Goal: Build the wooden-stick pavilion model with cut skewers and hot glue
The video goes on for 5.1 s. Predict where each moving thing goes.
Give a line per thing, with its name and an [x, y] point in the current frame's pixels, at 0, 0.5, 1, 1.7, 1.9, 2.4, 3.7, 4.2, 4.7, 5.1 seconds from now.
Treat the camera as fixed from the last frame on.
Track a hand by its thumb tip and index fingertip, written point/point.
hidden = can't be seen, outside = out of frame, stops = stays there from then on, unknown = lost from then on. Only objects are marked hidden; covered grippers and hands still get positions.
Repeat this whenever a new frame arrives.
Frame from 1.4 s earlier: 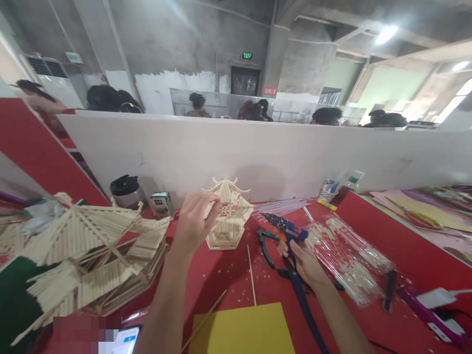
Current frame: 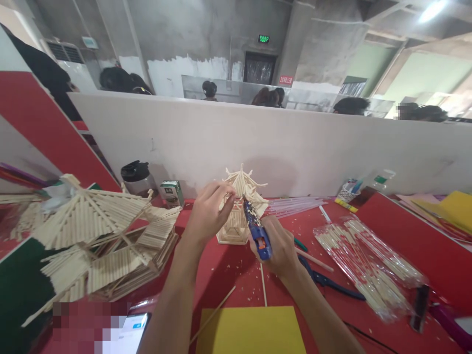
blue hot glue gun: [257, 229] [254, 227] [253, 228] [255, 229] [256, 229] [258, 229] [316, 221] [314, 217] [310, 217] [308, 216]
left hand: [236, 197]/[237, 198] [236, 198]/[237, 199] [235, 198]/[237, 199] [235, 198]/[237, 199] [235, 198]/[237, 198] [227, 191]/[229, 191] [241, 200]/[243, 200] [245, 200]/[248, 201] stops
right hand: [256, 236]/[259, 235] [256, 234]/[260, 235] [255, 236]/[258, 237] [255, 238]/[258, 237] [256, 239]/[260, 239] [257, 238]/[259, 234] [315, 235]/[302, 232] [312, 230]/[304, 229] [310, 230]/[299, 229] [309, 230]/[299, 229]

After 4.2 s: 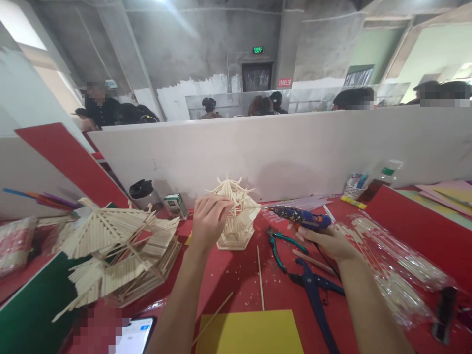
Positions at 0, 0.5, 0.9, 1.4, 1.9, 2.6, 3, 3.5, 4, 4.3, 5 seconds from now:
blue hot glue gun: [301, 217] [296, 218] stops

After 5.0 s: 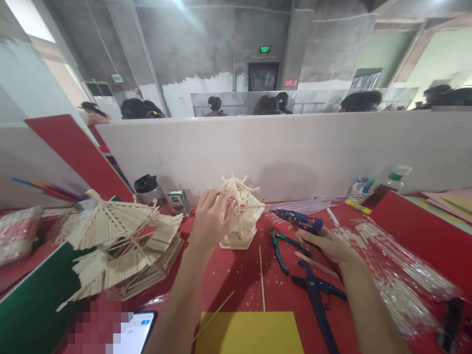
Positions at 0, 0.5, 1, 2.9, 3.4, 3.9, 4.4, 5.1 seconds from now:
blue hot glue gun: [299, 219] [301, 222] [301, 229] [313, 248] [323, 254] stops
left hand: [233, 204]/[236, 201] [212, 195]/[216, 194] [213, 201]/[212, 204] [211, 227]/[202, 233] [216, 230]/[210, 229] [215, 231]/[214, 224] [211, 218]/[213, 210] [220, 229]/[221, 227]
right hand: [300, 233]/[297, 235] [301, 233]/[298, 233] [306, 242]/[299, 226] [328, 253]/[315, 246] [279, 230]/[272, 211] [264, 240]/[255, 217] [271, 268]/[252, 235] [277, 230]/[266, 217]

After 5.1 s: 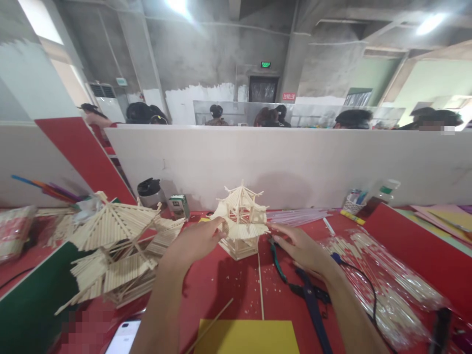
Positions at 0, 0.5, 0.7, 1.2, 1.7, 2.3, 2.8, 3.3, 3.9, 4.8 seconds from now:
left hand: [223, 234]/[223, 232] [217, 225]/[224, 222] [217, 225]/[223, 223] [220, 212]/[225, 206] [224, 213]/[232, 207] [212, 213]/[215, 208] [210, 215]/[213, 214] [211, 216]/[214, 215] [212, 222]/[211, 223] [213, 229]/[212, 231]
right hand: [277, 237]/[267, 223] [272, 239]/[262, 226] [267, 241]/[258, 228] [263, 238]/[256, 232] [261, 239]/[254, 234] [259, 240]/[255, 235] [265, 234]/[261, 232] [271, 229]/[268, 228] [278, 224]/[272, 222] [290, 295]/[269, 260]

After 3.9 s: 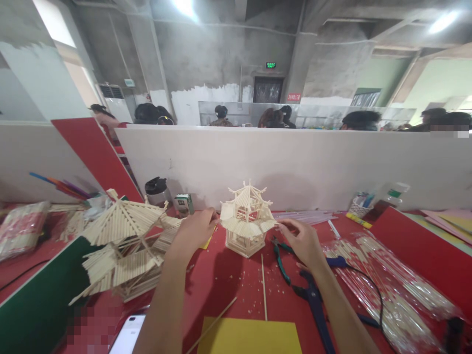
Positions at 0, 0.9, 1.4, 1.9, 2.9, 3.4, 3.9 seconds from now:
left hand: [216, 221]/[215, 223] [218, 228]/[217, 230] [218, 229]/[219, 231] [216, 230]/[219, 230] [225, 233]/[225, 232] [224, 233]/[224, 233] [225, 235]/[223, 236]
right hand: [282, 225]/[277, 223] [296, 295]/[275, 260] unknown

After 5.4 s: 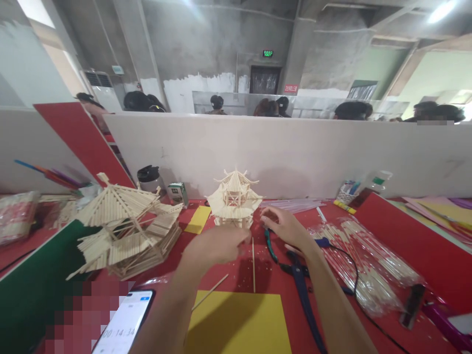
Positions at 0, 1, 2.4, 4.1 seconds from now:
thin wooden skewer: [254, 265] [265, 271] [204, 218] hidden
left hand: [237, 248]/[244, 248] [257, 267]/[259, 269] [209, 203]/[212, 204] unknown
right hand: [264, 218]/[261, 219] [262, 224]/[258, 225] [252, 217]/[249, 210] [240, 228]/[233, 228]

